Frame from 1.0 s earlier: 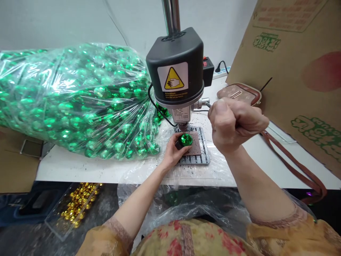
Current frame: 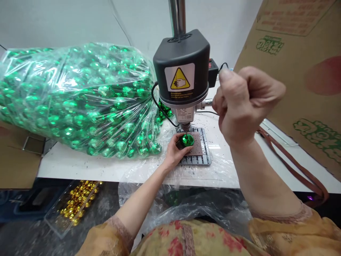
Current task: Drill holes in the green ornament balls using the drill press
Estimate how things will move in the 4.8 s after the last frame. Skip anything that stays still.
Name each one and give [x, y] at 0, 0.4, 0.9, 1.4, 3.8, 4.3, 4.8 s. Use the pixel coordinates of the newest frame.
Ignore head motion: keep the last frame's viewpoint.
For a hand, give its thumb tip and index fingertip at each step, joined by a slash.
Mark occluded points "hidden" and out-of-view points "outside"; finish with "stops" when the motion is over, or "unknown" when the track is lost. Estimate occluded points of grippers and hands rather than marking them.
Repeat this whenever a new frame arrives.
green ornament ball: [188, 141] [192, 173] hidden hidden hidden hidden hidden
left hand: [193, 145]/[185, 135] [195, 185]/[196, 173] [170, 141]/[177, 137] [166, 124]/[166, 118] [247, 229]/[250, 223] [161, 120]/[164, 118] unknown
right hand: [221, 73]/[233, 110] [222, 57]/[236, 98] [226, 65]/[235, 101] [229, 64]/[234, 102] [214, 62]/[208, 88] [227, 70]/[230, 110] [224, 76]/[234, 111]

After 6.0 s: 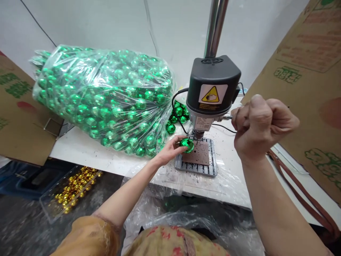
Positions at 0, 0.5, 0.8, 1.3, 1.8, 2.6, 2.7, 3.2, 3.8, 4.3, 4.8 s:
green ornament ball: [187, 146] [187, 145] [191, 146] [195, 148] [197, 148] [197, 148] [197, 148] [197, 149] [197, 148] [193, 203] hidden
left hand: [189, 147]/[187, 138] [189, 145]/[189, 139] [193, 148]/[191, 141] [198, 152]/[197, 140] [200, 153]/[196, 142] [200, 153]/[196, 142] [200, 153]/[196, 142] [200, 154]/[196, 142] [200, 153]/[195, 142] [193, 218]/[201, 209] [173, 134]/[178, 128]
right hand: [253, 99]/[254, 128] [254, 98]/[255, 127] [255, 97]/[258, 126] [254, 99]/[256, 126] [251, 105]/[256, 133] [246, 119]/[249, 144] [243, 122]/[244, 146] [237, 131]/[249, 150] [250, 97]/[257, 128] [255, 83]/[260, 117] [256, 89]/[251, 121]

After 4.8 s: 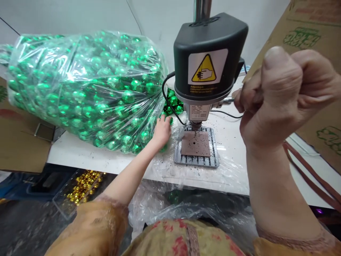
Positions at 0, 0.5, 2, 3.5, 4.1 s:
green ornament ball: [168, 121] [173, 126] [200, 140] [199, 139] [207, 199]
metal drill press lever: [233, 100] [236, 100] [241, 100] [237, 104] [237, 101]
left hand: [169, 126]/[173, 119] [173, 124]/[168, 120] [199, 144]/[193, 133] [199, 144]/[193, 133] [204, 210]/[210, 200]
right hand: [273, 51]/[263, 104] [268, 57]/[276, 104] [264, 78]/[265, 121] [251, 99]/[254, 133] [271, 39]/[274, 87]

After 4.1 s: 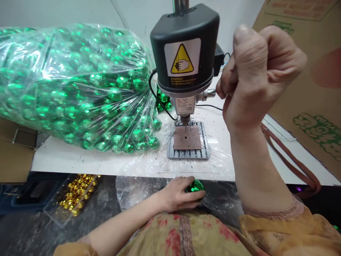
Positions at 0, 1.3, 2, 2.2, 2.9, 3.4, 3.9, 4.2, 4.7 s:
green ornament ball: [157, 124] [173, 138] [187, 133] [189, 133] [191, 132] [189, 132] stops
metal drill press lever: [216, 92] [218, 89] [224, 88] [226, 86] [221, 88] [218, 93] [217, 96] [216, 98] [216, 102]
left hand: [198, 200]/[203, 190] [176, 143]/[173, 131] [184, 138]/[182, 128] [185, 138]/[184, 129] [190, 138]/[185, 128] stops
right hand: [239, 31]/[246, 77] [244, 30]/[241, 88] [238, 33]/[240, 91] [245, 27]/[241, 92] [236, 39]/[240, 91] [237, 80]/[235, 118] [229, 93]/[234, 124] [224, 102]/[233, 126] [218, 113]/[231, 133]

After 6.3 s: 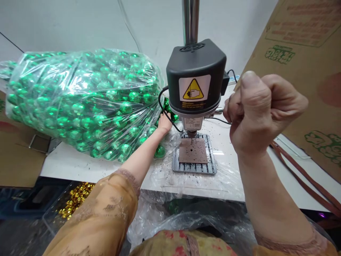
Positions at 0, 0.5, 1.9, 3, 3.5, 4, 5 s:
green ornament ball: hidden hidden [189, 143] [193, 147] [193, 147] [193, 147] [183, 156]
metal drill press lever: [223, 111] [225, 111] [227, 113] [223, 116] [223, 120] [224, 117] [223, 113]
right hand: [246, 76]/[251, 115] [245, 78]/[250, 116] [248, 80]/[251, 115] [239, 113]/[249, 141] [232, 128]/[246, 150] [244, 102]/[247, 137] [239, 57]/[247, 100]

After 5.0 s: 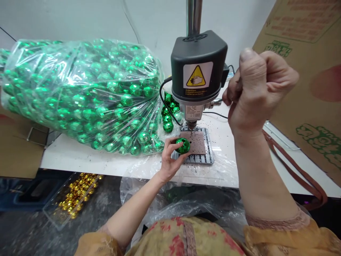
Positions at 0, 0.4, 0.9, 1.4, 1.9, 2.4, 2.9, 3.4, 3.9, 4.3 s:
green ornament ball: [183, 146] [184, 148] [185, 153] [190, 160] [190, 163] [191, 163] [192, 164] [193, 166] [193, 166] [192, 172]
left hand: [189, 153]/[183, 145] [188, 155]/[179, 154] [190, 162]/[182, 153] [193, 170]/[188, 154] [195, 174]/[186, 158] [195, 174]/[190, 163] [195, 176]/[188, 165] [197, 179]/[187, 169] [198, 178]/[186, 168] [198, 184]/[192, 167]
right hand: [238, 45]/[244, 87] [239, 49]/[246, 87] [248, 52]/[246, 92] [250, 56]/[246, 96] [249, 57]/[246, 97] [251, 58]/[244, 97] [251, 58]/[245, 97] [252, 57]/[244, 98] [250, 59]/[247, 97] [247, 52]/[247, 91]

